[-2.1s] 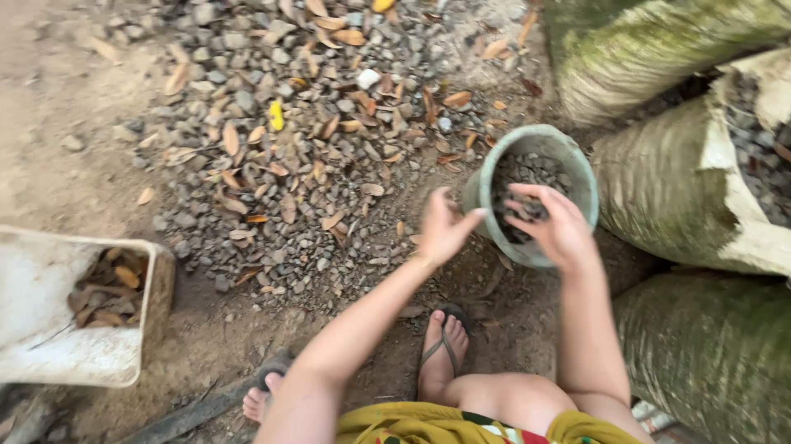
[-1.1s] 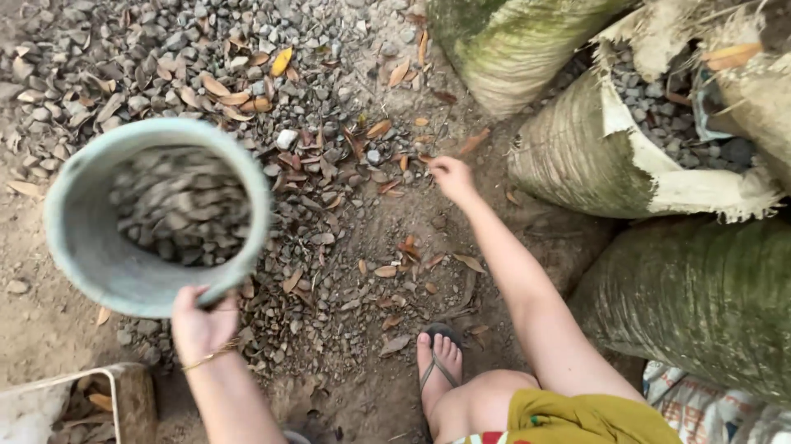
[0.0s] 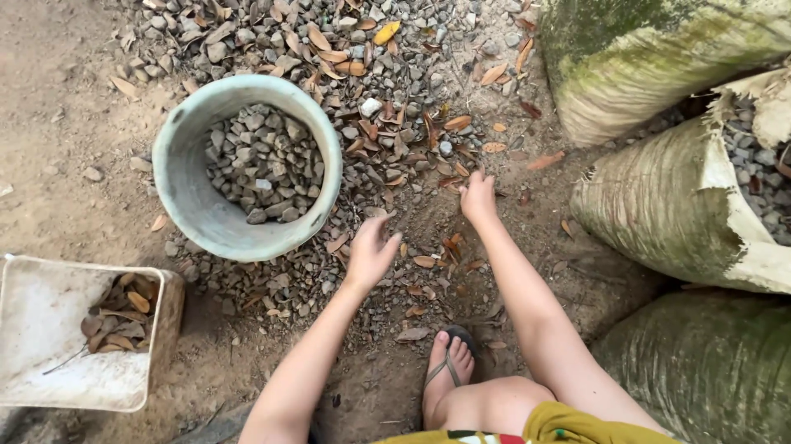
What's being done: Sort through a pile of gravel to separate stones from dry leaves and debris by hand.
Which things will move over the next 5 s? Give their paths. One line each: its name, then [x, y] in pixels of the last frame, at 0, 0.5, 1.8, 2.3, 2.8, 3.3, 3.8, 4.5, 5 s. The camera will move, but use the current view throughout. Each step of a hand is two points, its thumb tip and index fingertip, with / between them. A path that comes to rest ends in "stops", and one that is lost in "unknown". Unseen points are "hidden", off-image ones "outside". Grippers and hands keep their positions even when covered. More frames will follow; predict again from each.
left hand: [400, 235]/[391, 216] [396, 187]/[395, 180] [375, 249]/[374, 229] [413, 210]/[417, 197] [398, 220]/[399, 216] [387, 216]/[387, 216] [388, 207]/[399, 201] [201, 215]/[167, 204] [438, 228]/[434, 209]
right hand: [463, 187]/[473, 177] [435, 160]/[446, 169] [397, 140]/[383, 126] [438, 169]/[436, 149] [456, 198]/[456, 195] [420, 179]/[424, 166] [444, 185]/[435, 169] [431, 132]/[421, 118] [449, 205]/[447, 200]

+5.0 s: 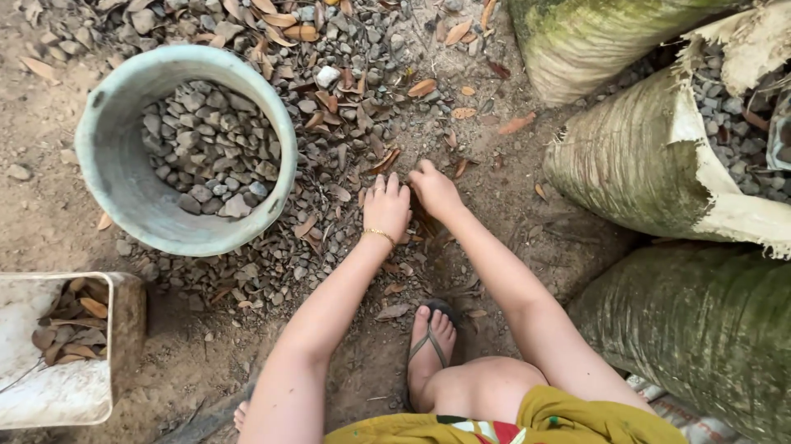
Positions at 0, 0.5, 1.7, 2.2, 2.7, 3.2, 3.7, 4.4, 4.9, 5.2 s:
handful of gray stones: hidden hidden hidden hidden hidden hidden hidden [418, 180] [413, 181] [391, 190]
left hand: [405, 209]/[400, 190] [318, 200]/[323, 185] [373, 240]/[374, 232] [373, 223]/[370, 217] [360, 196]/[371, 197] [317, 138]/[330, 149] [209, 192]/[175, 174] [406, 217]/[406, 195] [356, 207]/[327, 192] [355, 189]/[369, 185]
right hand: [415, 184]/[413, 179] [411, 193]/[410, 191] [445, 197]/[445, 194] [461, 128]/[462, 128] [433, 145]/[430, 148] [424, 100]/[438, 80] [417, 163]/[412, 147] [445, 149]/[408, 158] [426, 159]/[406, 161] [391, 188]/[388, 178]

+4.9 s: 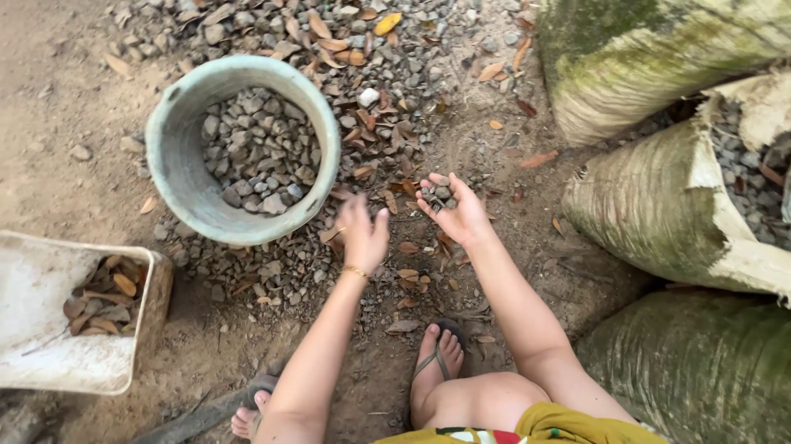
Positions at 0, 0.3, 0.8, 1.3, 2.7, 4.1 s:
handful of gray stones: [439, 195] [418, 199] [384, 215] [383, 214] hidden hidden
left hand: [381, 213]/[356, 196] [383, 196]/[396, 195] [375, 191]/[393, 193] [376, 193]/[388, 190] [405, 207]/[406, 201] [300, 189]/[283, 181]
right hand: [454, 176]/[434, 176] [418, 198]/[416, 189] [418, 220]/[399, 201] [403, 218]/[400, 218] [475, 193]/[474, 188] [378, 180]/[367, 165]

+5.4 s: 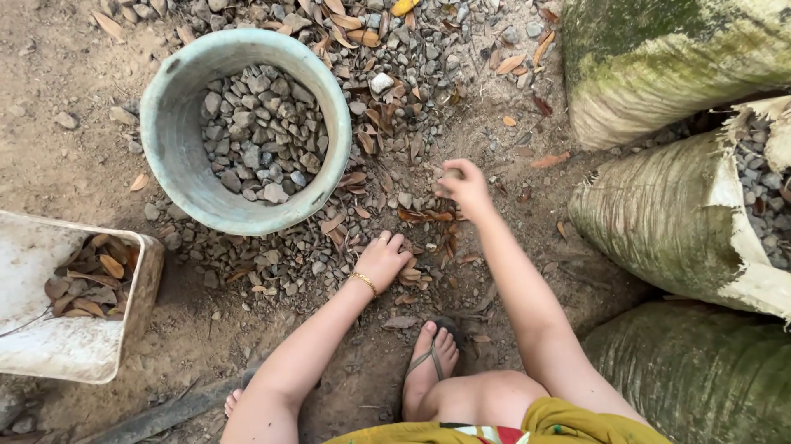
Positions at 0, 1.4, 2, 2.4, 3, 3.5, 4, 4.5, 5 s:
left hand: [400, 263]/[405, 257] [369, 221]/[363, 188] [404, 212]/[402, 212] [413, 209]/[415, 203] [405, 237]/[413, 221] [312, 155]/[306, 149] [447, 211]/[448, 198] [428, 222]/[428, 219] [284, 173]/[276, 154]
right hand: [442, 180]/[441, 169] [437, 170]/[443, 176] [435, 202]/[423, 197] [453, 199]/[453, 198] [470, 201]/[462, 199] [499, 177]/[491, 176] [484, 186]/[484, 182] [425, 124]/[422, 115] [429, 146]/[429, 128]

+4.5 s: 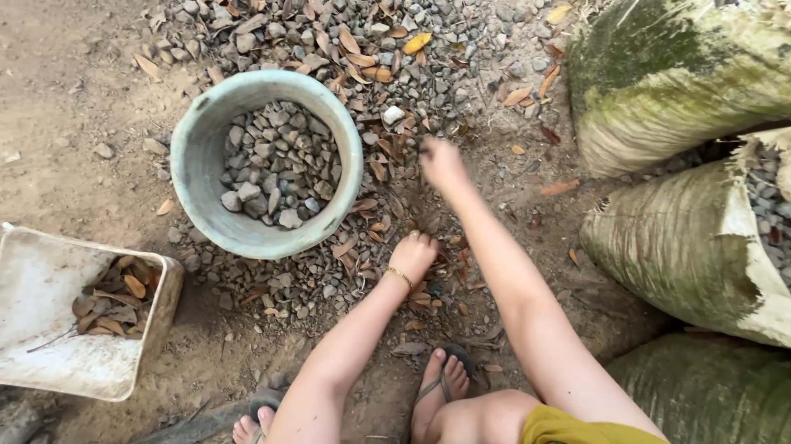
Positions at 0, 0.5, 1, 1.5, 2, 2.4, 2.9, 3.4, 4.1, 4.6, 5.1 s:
green plastic bucket: [267, 164] [267, 164] [267, 164] [267, 143] [280, 143] stops
white square plastic container: [83, 313] [83, 313] [83, 313] [83, 313] [83, 313] [53, 290] [39, 264] [78, 220] [51, 244] stops
left hand: [427, 250]/[427, 247] [284, 207]/[276, 190] [199, 239]/[149, 228] [282, 208]/[276, 206] [178, 388]/[142, 330] outside/[1, 396] [17, 389]/[9, 375] [77, 317]/[77, 306] outside outside outside
right hand: [424, 155]/[422, 146] [429, 175]/[429, 158] [416, 235]/[409, 225] [418, 208]/[414, 210] [361, 172]/[358, 171] [290, 150]/[300, 152] [160, 291]/[138, 266] [260, 306]/[240, 302] [260, 227]/[251, 212] [265, 189]/[262, 175] [314, 166]/[307, 157]

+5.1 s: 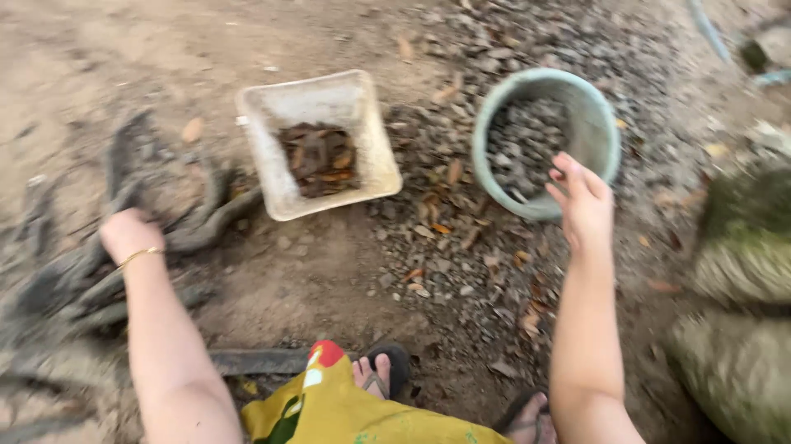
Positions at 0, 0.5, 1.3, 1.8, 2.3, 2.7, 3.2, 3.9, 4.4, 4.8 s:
white square plastic container: [319, 144] [319, 144] [313, 141] [308, 140] [305, 140] [303, 143] [304, 149] [295, 150] stops
bunch of dry brown leaves: [148, 217] [189, 171] hidden hidden hidden hidden hidden hidden hidden hidden
pale orange oval leaf: [193, 130] [193, 130] [193, 130] [193, 130] [193, 130] [193, 130] [193, 130] [193, 130] [230, 133] [278, 137]
left hand: [153, 220]/[150, 220] [234, 166]/[218, 149] [131, 223]/[135, 226] [130, 200]/[126, 201] [212, 193]/[217, 187] [220, 191]/[222, 193] [182, 136]/[175, 109] [175, 185]/[179, 180] [204, 138]/[203, 133] [272, 172]/[259, 143]
right hand: [570, 166]/[561, 159] [351, 180]/[350, 188] [315, 184]/[309, 172] [320, 189]/[316, 179] [326, 191]/[322, 182] [322, 197]/[319, 186] [326, 194]/[323, 183] [331, 196]/[330, 184] [334, 200]/[331, 187] [339, 227]/[316, 181]

